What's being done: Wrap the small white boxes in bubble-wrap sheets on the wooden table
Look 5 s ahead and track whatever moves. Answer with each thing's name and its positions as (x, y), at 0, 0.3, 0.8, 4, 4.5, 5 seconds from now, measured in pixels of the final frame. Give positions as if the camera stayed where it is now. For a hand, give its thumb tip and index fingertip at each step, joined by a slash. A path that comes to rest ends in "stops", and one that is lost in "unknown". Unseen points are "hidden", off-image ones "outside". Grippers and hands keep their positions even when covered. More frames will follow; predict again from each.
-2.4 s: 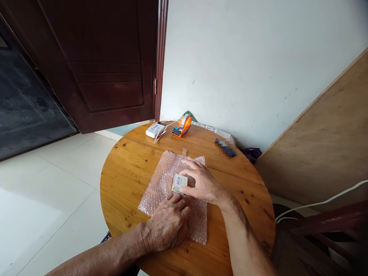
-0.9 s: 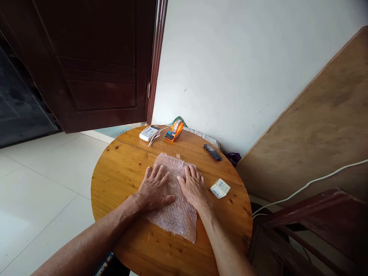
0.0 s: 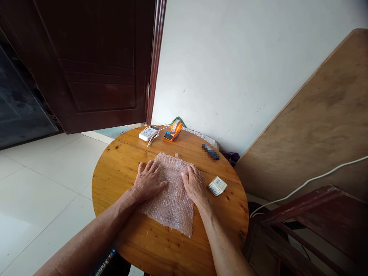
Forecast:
small white box: (217, 186) (217, 186) (217, 187) (171, 184) (172, 183) (175, 182)
pink bubble-wrap sheet: (171, 195) (175, 193) (174, 193) (163, 191) (171, 192) (176, 177)
left hand: (167, 182)/(162, 167) (178, 204)/(178, 179) (178, 203)/(180, 180) (129, 242)/(141, 234) (161, 205)/(165, 205) (167, 189)/(167, 191)
right hand: (184, 172)/(187, 166) (187, 172)/(187, 165) (215, 188)/(218, 179) (171, 190)/(170, 178) (171, 190)/(169, 178) (192, 178)/(180, 172)

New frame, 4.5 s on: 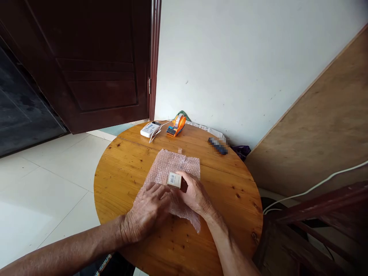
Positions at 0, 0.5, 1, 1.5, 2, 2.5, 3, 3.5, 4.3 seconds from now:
pink bubble-wrap sheet: (174, 190) (179, 174) (178, 190) (178, 186) (179, 177) (179, 177) (175, 167) (169, 171) (169, 169)
left hand: (163, 203)/(168, 204) (169, 187)/(170, 189) (163, 206)/(167, 201) (167, 193)/(168, 193) (173, 180)/(174, 178) (173, 181)/(173, 180) (174, 179)/(176, 175) (160, 170)/(164, 168) (155, 179)/(157, 179)
right hand: (174, 188)/(172, 175) (196, 175)/(183, 169) (176, 190)/(175, 172) (177, 184)/(176, 173) (185, 185)/(187, 168) (185, 179)/(185, 177) (179, 181)/(176, 181) (174, 184)/(170, 180) (175, 182)/(170, 181)

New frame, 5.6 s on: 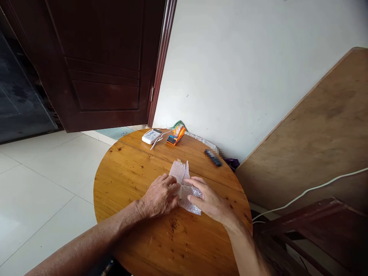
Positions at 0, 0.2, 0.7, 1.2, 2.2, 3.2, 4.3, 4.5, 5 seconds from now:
pink bubble-wrap sheet: (184, 187) (184, 187) (186, 185) (183, 179) (180, 182) (179, 180) (178, 191) (178, 197) (178, 195)
left hand: (176, 195)/(179, 190) (177, 196)/(180, 189) (179, 196)/(180, 190) (179, 198)/(183, 190) (175, 194)/(180, 178) (174, 195)/(184, 190) (174, 192)/(175, 175) (176, 194)/(176, 188) (172, 194)/(175, 188)
right hand: (191, 195)/(183, 181) (189, 194)/(185, 186) (188, 191)/(193, 194) (182, 182)/(187, 174) (192, 180)/(192, 173) (180, 171)/(181, 171) (184, 190)/(182, 192) (183, 201)/(180, 199) (181, 197)/(178, 194)

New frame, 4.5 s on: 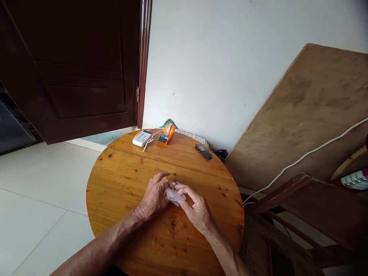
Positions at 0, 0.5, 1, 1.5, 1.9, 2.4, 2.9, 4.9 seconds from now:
pink bubble-wrap sheet: (175, 195) (174, 194) (171, 188) (171, 188) (171, 187) (171, 185) (172, 184) (167, 183)
left hand: (172, 192)/(171, 187) (168, 194)/(171, 187) (170, 190)/(166, 170) (171, 186)/(164, 168) (171, 184)/(166, 168) (167, 187)/(168, 176) (168, 184)/(169, 175) unknown
right hand: (179, 198)/(177, 197) (178, 194)/(175, 192) (172, 177)/(172, 180) (171, 173)/(171, 180) (172, 173)/(172, 179) (172, 171)/(171, 175) (174, 171)/(173, 176) (172, 183)/(171, 183)

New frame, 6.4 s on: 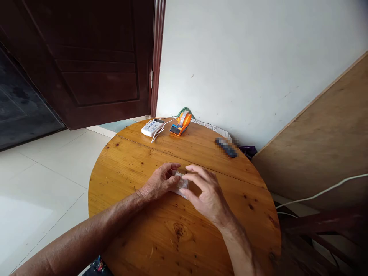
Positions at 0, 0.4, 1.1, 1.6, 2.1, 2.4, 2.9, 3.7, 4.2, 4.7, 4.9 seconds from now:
pink bubble-wrap sheet: (180, 185) (179, 182) (178, 184) (179, 186) (187, 191) (184, 195) (179, 186) (183, 182) (185, 173) stops
left hand: (180, 176)/(179, 168) (180, 176)/(181, 169) (171, 169)/(173, 164) (179, 180)/(182, 169) (188, 199)/(188, 168) (185, 181)/(185, 184) (182, 171)/(174, 178) (174, 168)/(171, 166) (155, 164)/(158, 153) (168, 182)/(180, 163) (167, 184)/(179, 165)
right hand: (185, 186)/(183, 178) (184, 186)/(180, 181) (190, 181)/(188, 173) (186, 176)/(183, 176) (207, 165)/(205, 164) (213, 162)/(210, 163) (196, 171)/(200, 162) (203, 169)/(203, 167) (208, 175)/(210, 163) (205, 176)/(196, 172) (200, 182)/(195, 179)

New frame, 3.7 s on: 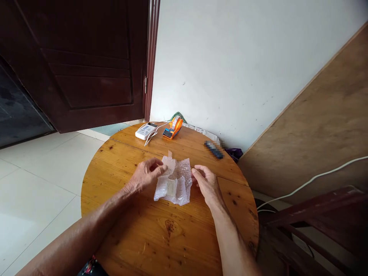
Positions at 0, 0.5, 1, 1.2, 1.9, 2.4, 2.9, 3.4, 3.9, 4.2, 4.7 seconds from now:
small white box: (171, 189) (171, 189) (171, 189) (171, 189) (171, 189) (181, 180) (222, 193) stops
pink bubble-wrap sheet: (174, 181) (176, 173) (176, 173) (176, 174) (170, 194) (171, 194) (175, 193) (171, 191) stops
left hand: (166, 168)/(163, 167) (148, 165)/(151, 155) (161, 181)/(171, 164) (160, 183)/(170, 166) (163, 185)/(166, 183) (180, 209)/(175, 167) (185, 218)/(179, 175) (175, 199)/(167, 170) (166, 193)/(161, 175) (167, 194)/(166, 174) (164, 210)/(167, 173)
right hand: (193, 168)/(193, 167) (197, 174)/(199, 163) (194, 175)/(186, 172) (190, 181)/(185, 178) (190, 194)/(184, 177) (187, 185)/(185, 174) (225, 195)/(230, 178) (181, 180)/(178, 169) (187, 179)/(181, 166) (188, 180)/(181, 169) (186, 184)/(180, 171)

